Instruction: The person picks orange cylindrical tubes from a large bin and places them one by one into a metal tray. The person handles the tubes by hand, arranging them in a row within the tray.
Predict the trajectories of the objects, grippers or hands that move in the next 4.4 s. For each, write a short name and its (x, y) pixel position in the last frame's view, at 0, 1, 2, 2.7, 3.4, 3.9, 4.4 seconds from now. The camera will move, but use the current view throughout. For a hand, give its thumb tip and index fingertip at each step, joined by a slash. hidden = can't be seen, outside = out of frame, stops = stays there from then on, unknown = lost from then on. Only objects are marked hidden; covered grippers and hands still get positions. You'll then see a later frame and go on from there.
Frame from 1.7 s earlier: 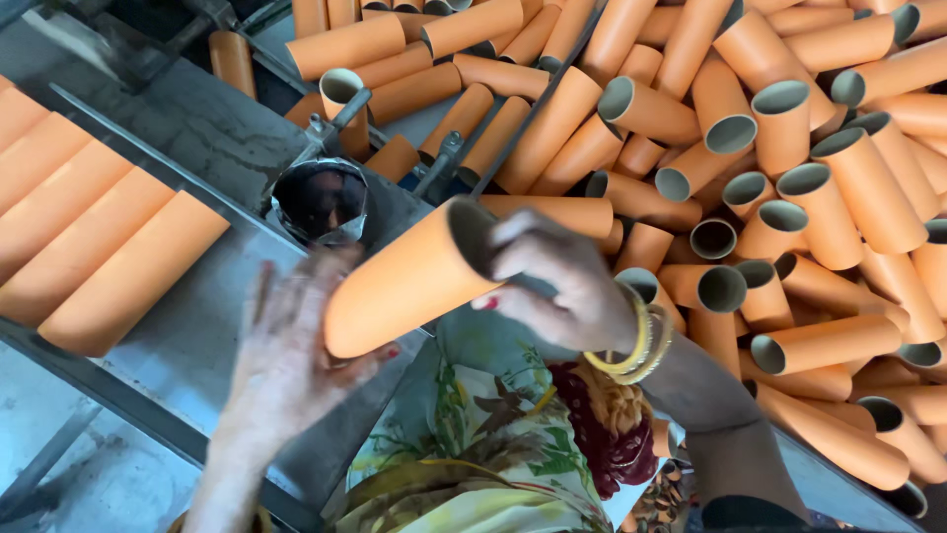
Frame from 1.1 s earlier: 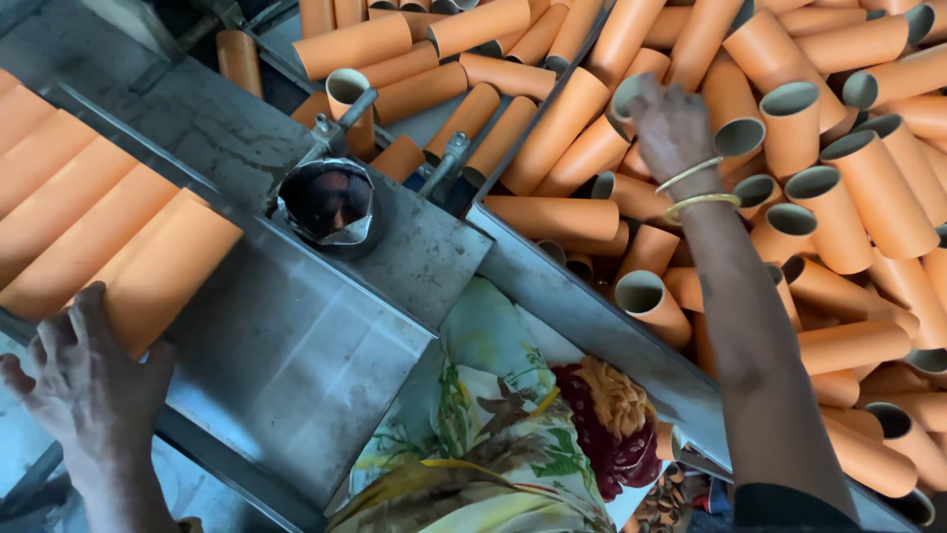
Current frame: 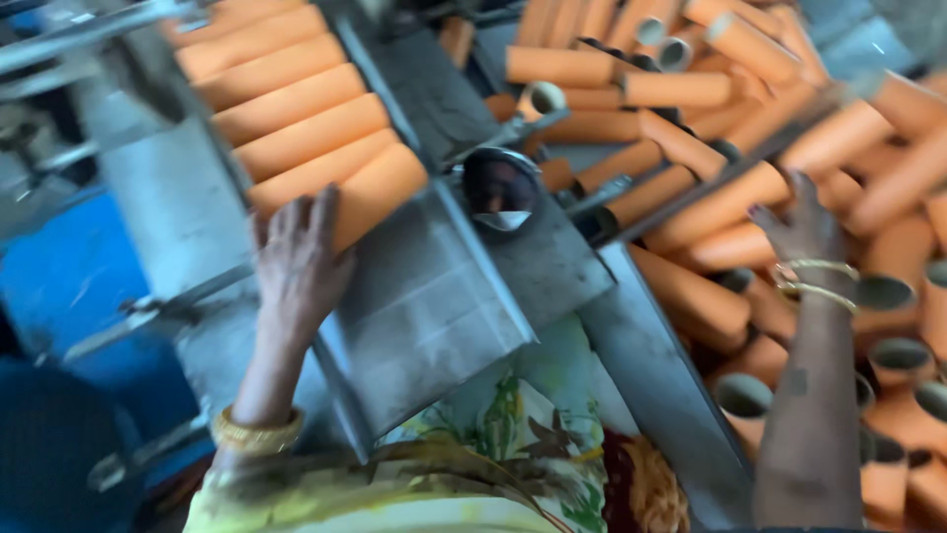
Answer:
orange cardboard tube: (370, 195) (341, 138) (341, 138) (341, 138) (341, 138) hidden hidden
pair of orange cardboard tubes: hidden (706, 207) (412, 213) (533, 160) stops
orange cardboard tube: hidden hidden hidden (578, 326) (390, 220) (349, 167) (349, 167)
orange cardboard tube: hidden hidden (722, 283) (722, 283) (723, 283) (599, 322) (401, 219)
left hand: (347, 251)/(328, 188) (336, 211)/(307, 185) (381, 267)/(356, 194) (507, 337)/(555, 269) (388, 266)/(369, 202) (525, 358)/(564, 271) (376, 264)/(364, 201)
right hand: (750, 206)/(796, 166) (777, 230)/(795, 211) (685, 303)/(694, 255) (672, 392)/(701, 299) (753, 289)/(768, 260) (685, 357)/(694, 310) (719, 349)/(738, 317)

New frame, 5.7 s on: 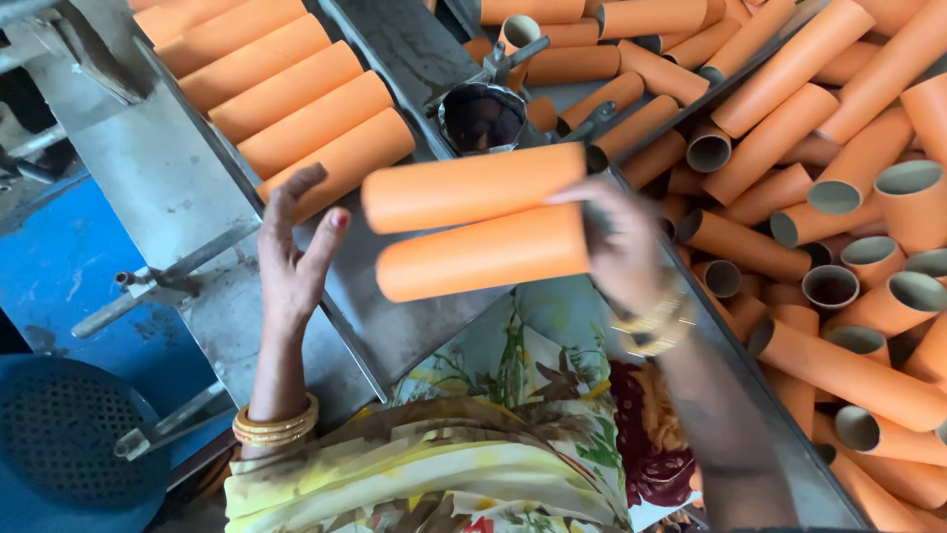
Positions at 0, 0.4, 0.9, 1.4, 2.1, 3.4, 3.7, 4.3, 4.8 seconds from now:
pair of orange cardboard tubes: (476, 219) (420, 216) (393, 192) (339, 140) stops
orange cardboard tube: hidden hidden (868, 377) outside (481, 185) (462, 175) (363, 143) stops
bunch of orange cardboard tubes: hidden hidden hidden hidden hidden hidden (722, 222) (412, 214) (423, 192)
left hand: (350, 217)/(320, 173) (408, 283)/(377, 193) (379, 254)/(352, 188) (547, 375)/(588, 276) (373, 246)/(369, 160) (380, 219)/(351, 171) (369, 222)/(338, 179) (419, 282)/(382, 194) (419, 260)/(381, 177)
right hand: (564, 216)/(556, 201) (497, 209)/(492, 169) (783, 393)/(814, 340) (689, 391)/(737, 301) (885, 303)/(911, 285) unknown

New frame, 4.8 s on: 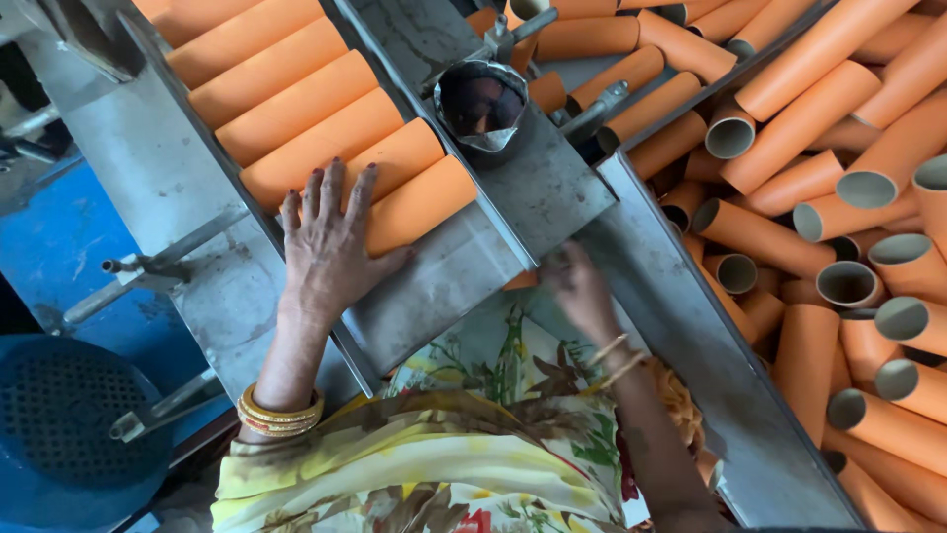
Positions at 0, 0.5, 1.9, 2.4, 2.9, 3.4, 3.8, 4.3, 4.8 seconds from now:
bunch of orange cardboard tubes: (402, 185) (363, 167) (415, 108) (415, 108) (415, 108) (415, 108) (415, 108) hidden hidden
orange cardboard tube: (521, 280) (545, 278) (401, 185) (441, 159) stops
orange cardboard tube: hidden hidden (773, 207) (867, 184) (473, 293) (303, 112) stops
orange cardboard tube: hidden hidden (941, 188) outside (616, 322) (595, 310) (452, 252) (401, 212) (331, 148)
orange cardboard tube: hidden hidden (887, 287) (887, 287) (887, 287) (887, 287) (887, 287) (850, 283) (659, 336)
left hand: (407, 253)/(366, 167) (403, 240)/(364, 167) (377, 237)/(354, 160) (453, 273)/(451, 201) (483, 309)/(515, 241) (504, 335)/(502, 236) (453, 300)/(461, 205) (419, 253)/(411, 177) (556, 363)/(599, 269)
right hand: (548, 270)/(556, 244) (542, 302)/(566, 262) (827, 253)/(898, 171) (907, 254)/outside (632, 361)/(651, 308) (650, 359)/(649, 345) (800, 289)/(863, 258) (877, 287)/outside (651, 397)/(674, 380)

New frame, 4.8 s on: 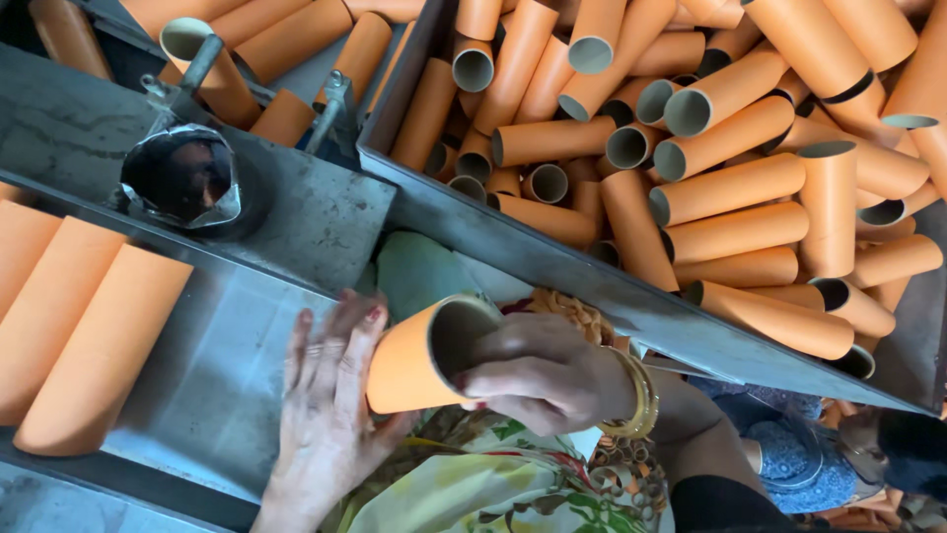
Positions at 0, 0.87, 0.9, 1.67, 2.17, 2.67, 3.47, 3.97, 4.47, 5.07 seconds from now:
orange cardboard tube: (429, 355) (139, 333) (140, 334) outside stops
bunch of orange cardboard tubes: hidden (674, 122) (673, 120) (622, 111) (282, 282) (168, 372) (131, 405) (127, 392) (98, 367) (105, 364)
left hand: (409, 395)/(369, 304) (163, 393)/(81, 357) (163, 393)/(82, 357) (68, 415)/outside outside outside (11, 441)/outside outside outside outside
right hand: (480, 391)/(475, 377) (656, 149)/(659, 139) (657, 148)/(661, 139) (562, 133)/(559, 91) (355, 245)/(329, 205) (256, 284)/(227, 277) (196, 314)/(130, 284) (268, 421)/(213, 384) (234, 356)/(154, 348) (231, 362)/(158, 342)

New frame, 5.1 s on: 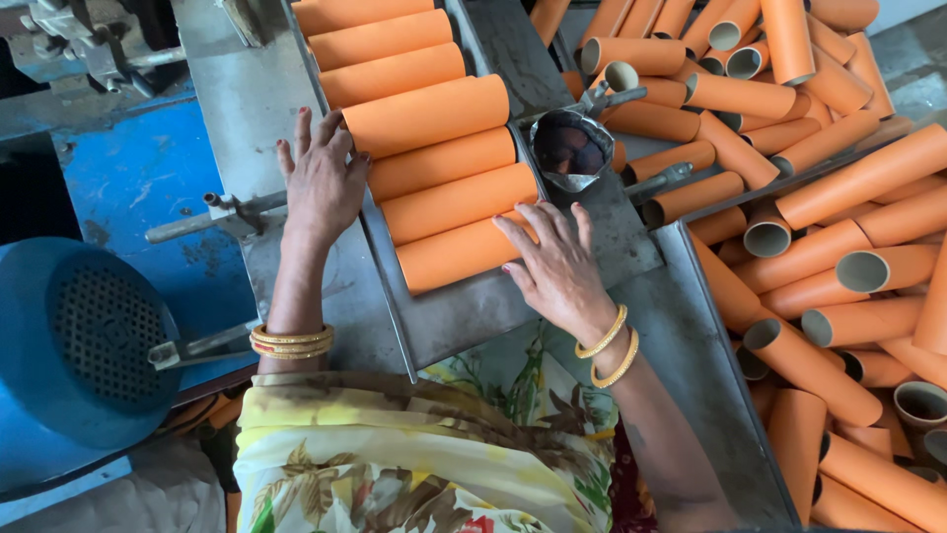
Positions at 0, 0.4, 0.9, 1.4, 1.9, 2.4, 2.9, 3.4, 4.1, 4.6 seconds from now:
bunch of orange cardboard tubes: (456, 200) (462, 213) (462, 186) (494, 195) (505, 193) (464, 141) stops
orange cardboard tube: hidden hidden hidden (721, 275) (709, 269) (946, 256) (632, 113) (668, 126) (545, 202) (503, 190)
left hand: (363, 161)/(354, 146) (366, 167)/(354, 157) (441, 218)/(415, 163) (475, 265)/(459, 180) (467, 249)/(456, 186) (465, 247)/(446, 189) (462, 245)/(443, 197) (459, 242)/(440, 191) (472, 237)/(499, 169) (436, 230)/(437, 173)
right hand: (508, 268)/(503, 219) (512, 280)/(503, 229) (522, 251)/(531, 201) (743, 313)/(769, 259) (713, 300)/(722, 266) (862, 278)/(917, 251) (585, 128)/(664, 59) (684, 123)/(744, 94) (686, 298)/(742, 250) (786, 400)/(804, 354)

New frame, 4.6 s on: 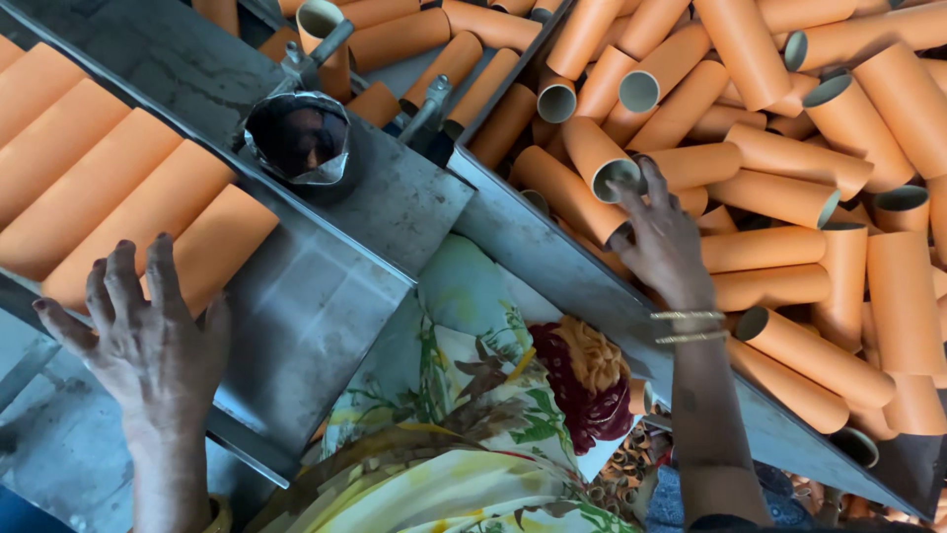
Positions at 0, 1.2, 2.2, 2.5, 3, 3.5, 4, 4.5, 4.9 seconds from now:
orange cardboard tube: (219, 246) (156, 195) (156, 195) (156, 195) (156, 195) hidden hidden hidden hidden
pair of orange cardboard tubes: (592, 178) (262, 274) (146, 230) stops
orange cardboard tube: hidden hidden (435, 306) (240, 270) (254, 281) (165, 252) stops
pair of orange cardboard tubes: hidden hidden hidden hidden (636, 169) (382, 291) (283, 325) (255, 284) (238, 277)
left hand: (216, 308)/(157, 259) (297, 335)/(219, 254) (379, 360)/(377, 270) (245, 328)/(181, 268) (266, 326)/(200, 269) (246, 350)/(184, 297) (242, 381)/(200, 311) (278, 349)/(222, 289) (298, 343)/(249, 280)
right hand: (627, 235)/(618, 189) (417, 235)/(406, 191) (509, 263)/(483, 247) (567, 190)/(558, 174) (672, 166)/(660, 147) (486, 253)/(480, 215) (336, 266)/(331, 242) (548, 164)/(557, 136) (674, 132)/(671, 108)

